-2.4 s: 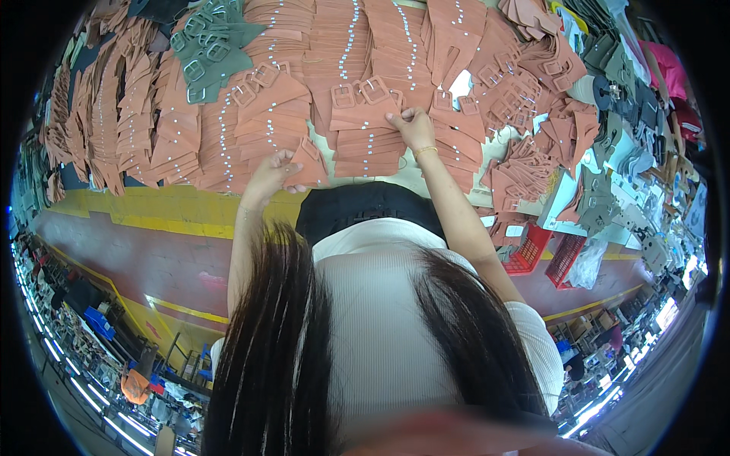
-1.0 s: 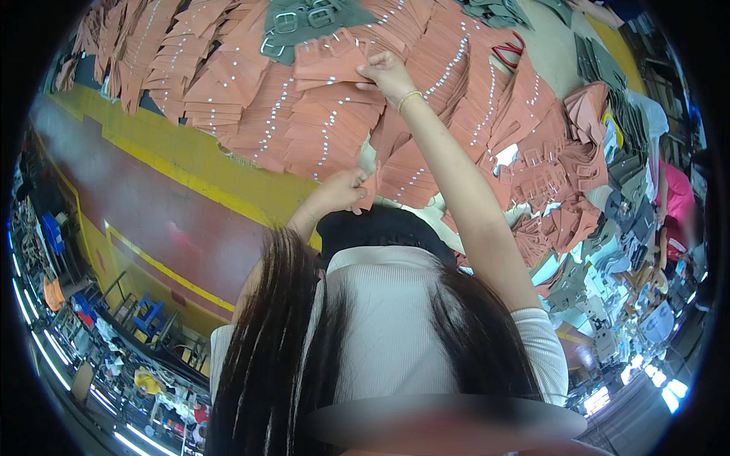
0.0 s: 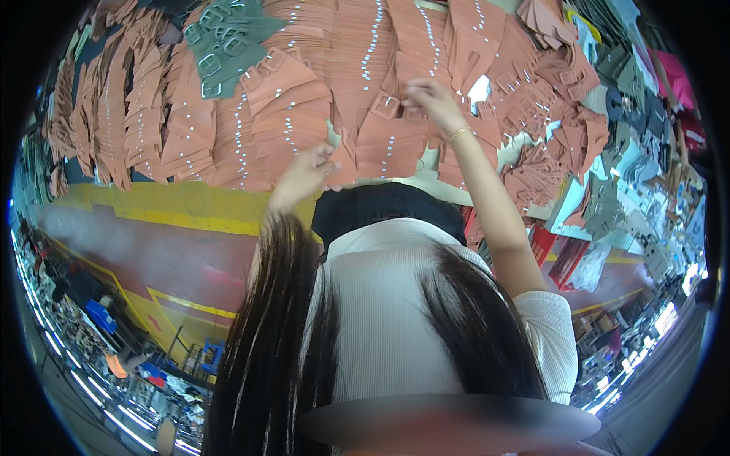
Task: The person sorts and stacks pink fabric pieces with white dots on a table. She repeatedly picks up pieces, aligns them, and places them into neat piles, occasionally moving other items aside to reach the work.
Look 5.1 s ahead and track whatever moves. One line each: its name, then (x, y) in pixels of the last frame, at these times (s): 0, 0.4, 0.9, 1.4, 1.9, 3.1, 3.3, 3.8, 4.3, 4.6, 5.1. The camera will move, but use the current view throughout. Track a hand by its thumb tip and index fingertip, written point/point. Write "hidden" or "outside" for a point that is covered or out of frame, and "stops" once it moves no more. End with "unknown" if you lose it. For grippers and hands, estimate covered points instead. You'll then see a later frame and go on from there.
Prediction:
pink fabric piece with two buckles: (341, 163) (405, 117) (392, 114) (391, 113) stops
pink fabric piece with two buckles: hidden hidden hidden hidden hidden (383, 168) (383, 168) (383, 168) (389, 169) (394, 175) (398, 126)
pink fabric piece with two buckles: (485, 123) (475, 124) (469, 120) (469, 120) (468, 118) (470, 115) (470, 114) (469, 114) (469, 114) (469, 115) (480, 106)
left hand: (339, 163)/(337, 158) (374, 123)/(372, 118) (364, 115)/(361, 114) (363, 115)/(359, 115) (363, 122)/(356, 122) (358, 169)/(346, 164) (358, 168)/(349, 159) (360, 165)/(356, 153) (369, 161)/(373, 157) (375, 176)/(385, 172) (377, 139)/(372, 108)
right hand: (410, 88)/(409, 85) (487, 150)/(485, 149) (498, 142)/(500, 142) (491, 135)/(494, 133) (485, 131)/(493, 131) (486, 126)/(494, 129) (486, 126)/(494, 127) (487, 126)/(494, 125) (485, 123)/(493, 124) (486, 120)/(495, 124) (491, 105)/(492, 104)

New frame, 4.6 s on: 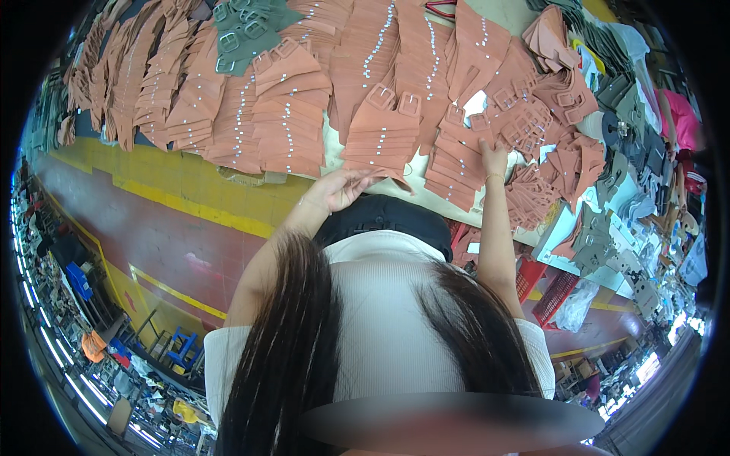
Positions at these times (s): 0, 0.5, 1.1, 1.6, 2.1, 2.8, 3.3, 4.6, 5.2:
pink fabric piece with two buckles: (381, 176) (391, 128) (392, 138) (392, 140) (393, 140) (392, 144) (393, 151) stops
pink fabric piece with two buckles: (464, 130) (474, 117) (466, 145) stops
left hand: (362, 173)/(373, 171) (369, 136)/(370, 107) (360, 123)/(373, 130) (377, 132)/(379, 134) (379, 137)/(380, 134) (379, 142)/(380, 139) (378, 146)/(380, 144) stops
right hand: (481, 137)/(490, 143) (485, 118)/(487, 118) (416, 139)/(414, 134) (418, 141)/(416, 137) (423, 125)/(429, 115) (383, 95)/(374, 91) (394, 92)/(382, 90) (389, 54)/(397, 45) (394, 44)/(400, 25)

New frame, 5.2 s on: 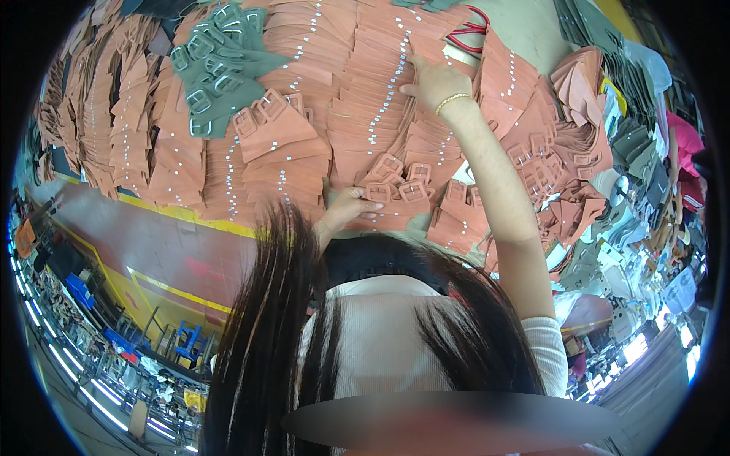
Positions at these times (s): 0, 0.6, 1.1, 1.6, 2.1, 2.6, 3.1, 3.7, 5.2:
right hand: (404, 89)/(413, 59) (404, 90)/(415, 55) (399, 127)/(403, 108) (400, 123)/(399, 100) (401, 123)/(397, 106) (401, 132)/(391, 118) (401, 132)/(390, 116) (402, 137)/(389, 120) (391, 141)/(385, 118)

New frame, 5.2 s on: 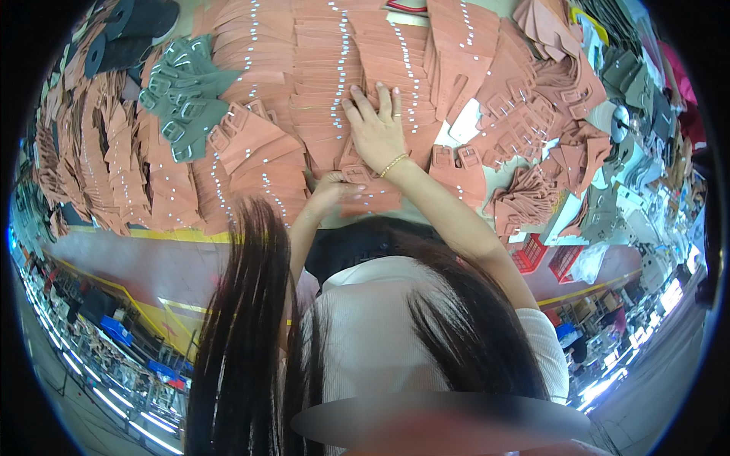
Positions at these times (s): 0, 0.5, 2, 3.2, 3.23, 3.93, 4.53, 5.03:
left hand: (360, 187)/(358, 185) (354, 186)/(356, 180) (344, 193)/(345, 182) (355, 192)/(356, 182) (355, 192)/(356, 182) unknown
right hand: (360, 121)/(348, 100) (346, 122)/(342, 100) (411, 99)/(416, 99) (407, 94)/(414, 76) (407, 94)/(414, 76) (406, 95)/(414, 75) (406, 94)/(411, 69) (411, 89)/(413, 51)

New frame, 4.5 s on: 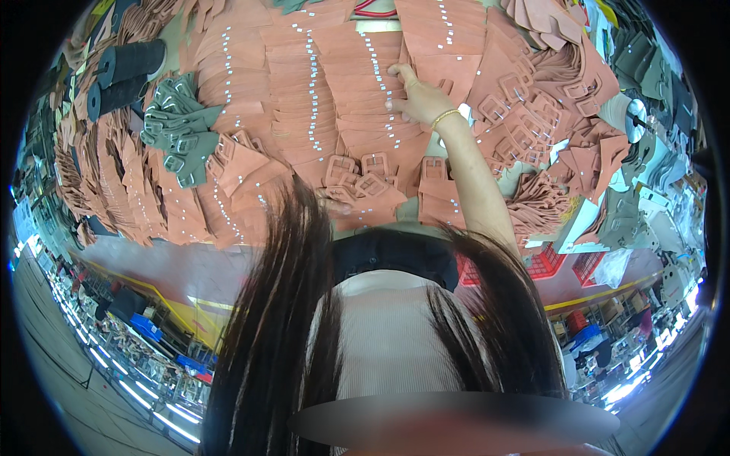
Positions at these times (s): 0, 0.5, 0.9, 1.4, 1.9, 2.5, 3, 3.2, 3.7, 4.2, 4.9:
pink fabric piece with two buckles: hidden hidden (370, 196) (364, 210) (229, 108) (247, 80) (255, 72) stops
right hand: (390, 106)/(394, 77) (395, 100)/(395, 58) (398, 95)/(400, 54) (394, 98)/(396, 57) (392, 102)/(393, 59) (394, 100)/(395, 58) (398, 94)/(401, 52) (398, 94)/(402, 52) (393, 101)/(400, 61) (391, 104)/(396, 82) (388, 73)/(388, 62)

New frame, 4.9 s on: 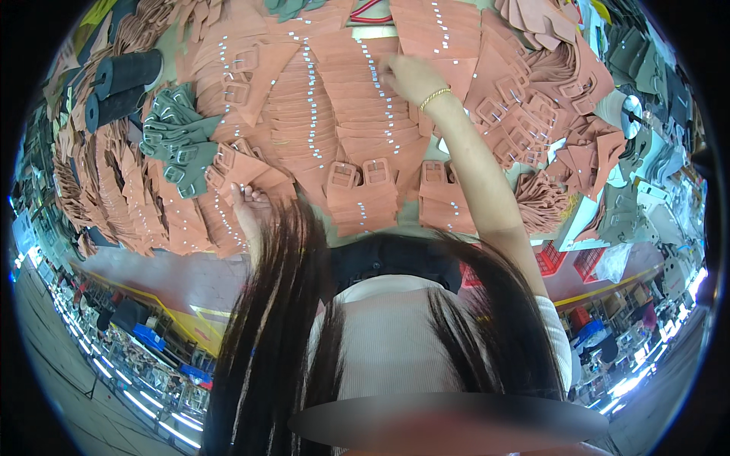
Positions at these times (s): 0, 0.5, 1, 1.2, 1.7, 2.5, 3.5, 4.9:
pink fabric piece with two buckles: (234, 171) (234, 169) (226, 127) (265, 70) (284, 63) (321, 55) (328, 87) (178, 210)
plain pink fabric piece: (354, 48) (354, 48) (347, 39) (345, 43) (347, 51) (366, 65) outside (326, 161)
left hand: (232, 190)/(242, 189) (228, 195)/(238, 191) (218, 148)/(235, 130) (267, 77)/(298, 63) (296, 65)/(322, 63) (337, 69)/(338, 69) (323, 109)/(338, 109) (204, 213)/(206, 202)
right hand: (386, 78)/(385, 68) (373, 52)/(375, 53) (375, 57)/(375, 57) (372, 59)/(372, 58) (372, 71)/(371, 63) (360, 62)/(358, 61) outside (359, 172)/(358, 176)

